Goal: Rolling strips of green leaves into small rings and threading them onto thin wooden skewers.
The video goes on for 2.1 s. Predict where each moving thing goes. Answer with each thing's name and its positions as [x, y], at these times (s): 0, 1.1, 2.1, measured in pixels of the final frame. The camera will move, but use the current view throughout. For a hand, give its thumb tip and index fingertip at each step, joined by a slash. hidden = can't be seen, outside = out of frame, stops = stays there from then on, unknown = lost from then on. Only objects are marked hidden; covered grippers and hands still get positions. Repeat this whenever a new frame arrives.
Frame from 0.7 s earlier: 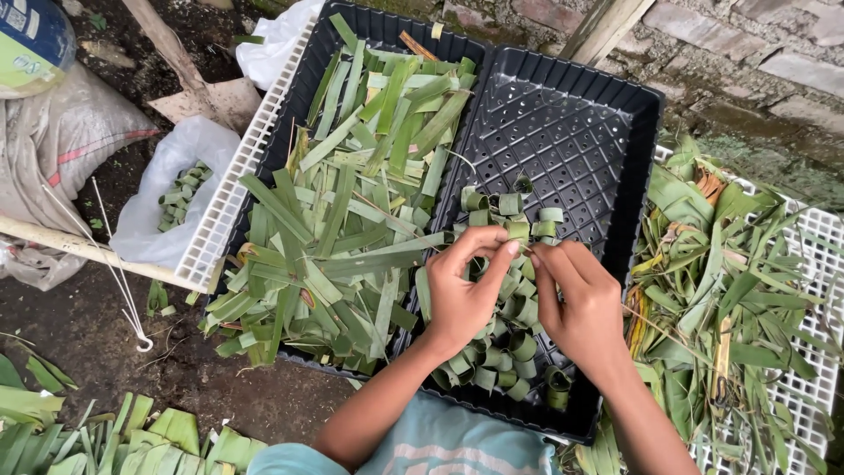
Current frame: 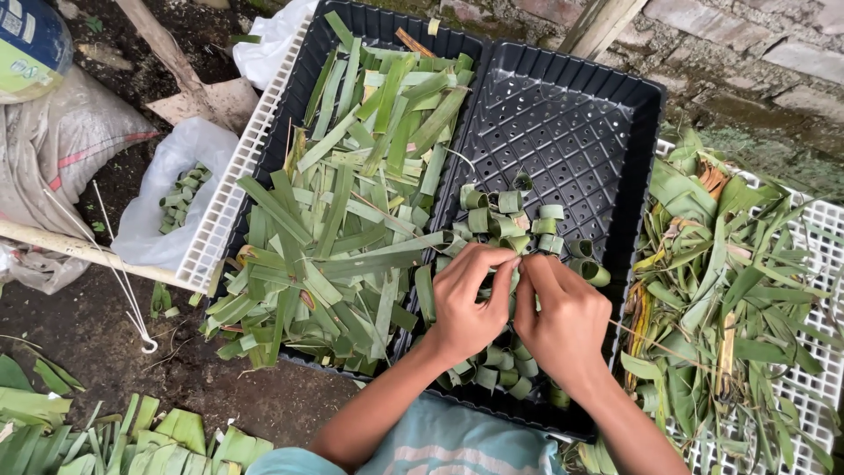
small rolled green leaf ring: [516, 247] [503, 247] [496, 266]
thin wooden skewer: [626, 331] [615, 312] [606, 320]
left hand: [512, 254]/[523, 260] [487, 250]/[496, 246] [488, 267]/[499, 261]
right hand: [534, 265]/[524, 281] [512, 262]/[507, 274] [505, 270]/[503, 292]

